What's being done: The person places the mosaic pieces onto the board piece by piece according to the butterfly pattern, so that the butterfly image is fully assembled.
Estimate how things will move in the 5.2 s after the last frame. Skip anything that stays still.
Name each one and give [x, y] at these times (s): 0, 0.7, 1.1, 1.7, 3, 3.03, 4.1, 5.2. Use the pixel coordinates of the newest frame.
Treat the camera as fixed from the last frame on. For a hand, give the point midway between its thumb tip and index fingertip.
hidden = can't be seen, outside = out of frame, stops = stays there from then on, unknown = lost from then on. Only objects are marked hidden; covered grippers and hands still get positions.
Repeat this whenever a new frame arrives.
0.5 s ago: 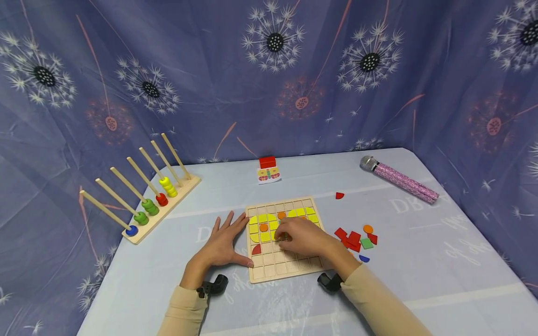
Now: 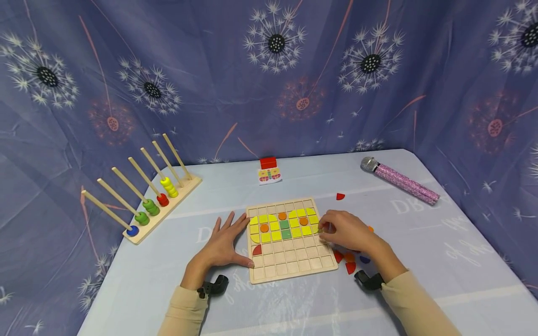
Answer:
red square mosaic piece: [340, 234] [339, 234] [338, 236] [316, 237] [268, 248] stops
red square mosaic piece: [355, 241] [355, 241] [355, 241] [355, 241] [355, 241] [355, 241] hidden [343, 239]
right hand: [321, 237] [337, 237] [340, 241] [316, 241] [267, 251] [266, 251] [331, 240] [340, 244]

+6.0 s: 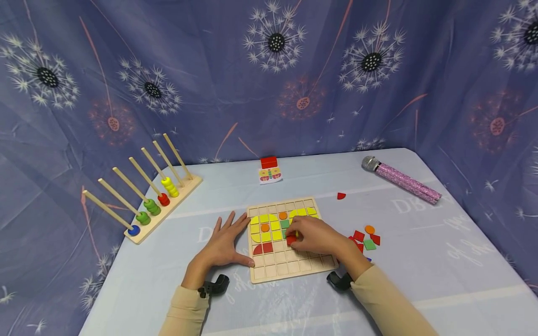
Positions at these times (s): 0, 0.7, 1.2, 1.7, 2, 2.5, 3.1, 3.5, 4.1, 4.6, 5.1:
red square mosaic piece: [292, 240] [277, 245] stops
right hand: [289, 245] [274, 250] [283, 247] [317, 235] [342, 231] [367, 238] [361, 236] [361, 236] [360, 238] [370, 246] [365, 242]

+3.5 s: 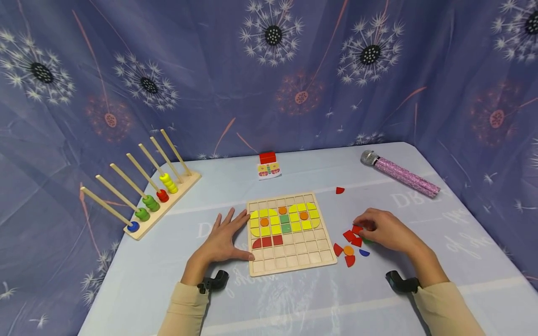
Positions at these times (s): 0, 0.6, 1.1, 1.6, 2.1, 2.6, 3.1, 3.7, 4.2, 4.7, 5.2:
green square mosaic piece: [367, 241] [367, 239] [368, 238] [362, 232] [332, 230] [301, 236] [288, 238] stops
right hand: [360, 231] [359, 233] [369, 241] [364, 237] [333, 234] [301, 239] [288, 242] [307, 235] [346, 232] [349, 239] [348, 240]

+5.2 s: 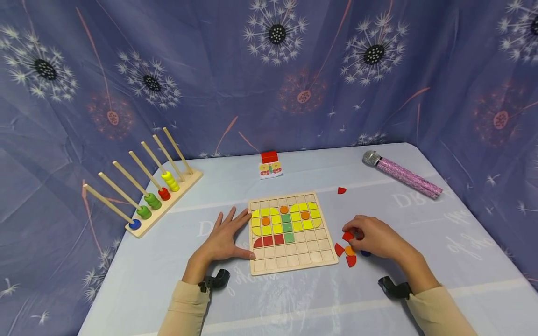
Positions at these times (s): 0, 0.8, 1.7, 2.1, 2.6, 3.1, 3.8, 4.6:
red square mosaic piece: [347, 236] [346, 235] [315, 233] [301, 235] stops
right hand: [349, 240] [351, 241] [318, 237] [304, 239] [301, 239] [330, 228] [370, 229] [359, 230]

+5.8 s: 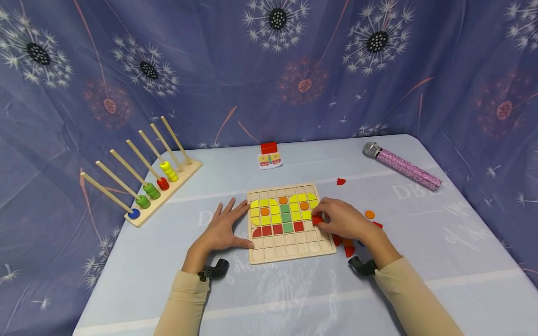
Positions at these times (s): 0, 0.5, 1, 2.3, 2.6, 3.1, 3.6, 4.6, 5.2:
red quarter-circle mosaic piece: hidden hidden hidden [355, 229] [348, 225] [327, 221] [319, 224] [321, 220] [321, 220]
right hand: [316, 223] [308, 229] [320, 223] [355, 234] [349, 230] [327, 226] [317, 229] [343, 240] [343, 239]

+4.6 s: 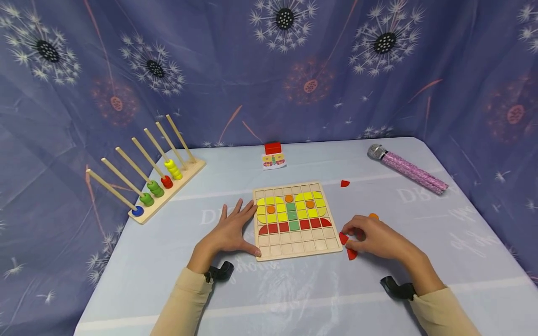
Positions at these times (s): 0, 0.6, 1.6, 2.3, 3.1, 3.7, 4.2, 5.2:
red quarter-circle mosaic piece: [344, 238] [345, 237] [329, 228] [273, 238] [263, 239] stops
right hand: [347, 242] [346, 242] [329, 233] [272, 242] [262, 243] [268, 240] [310, 223] [355, 247]

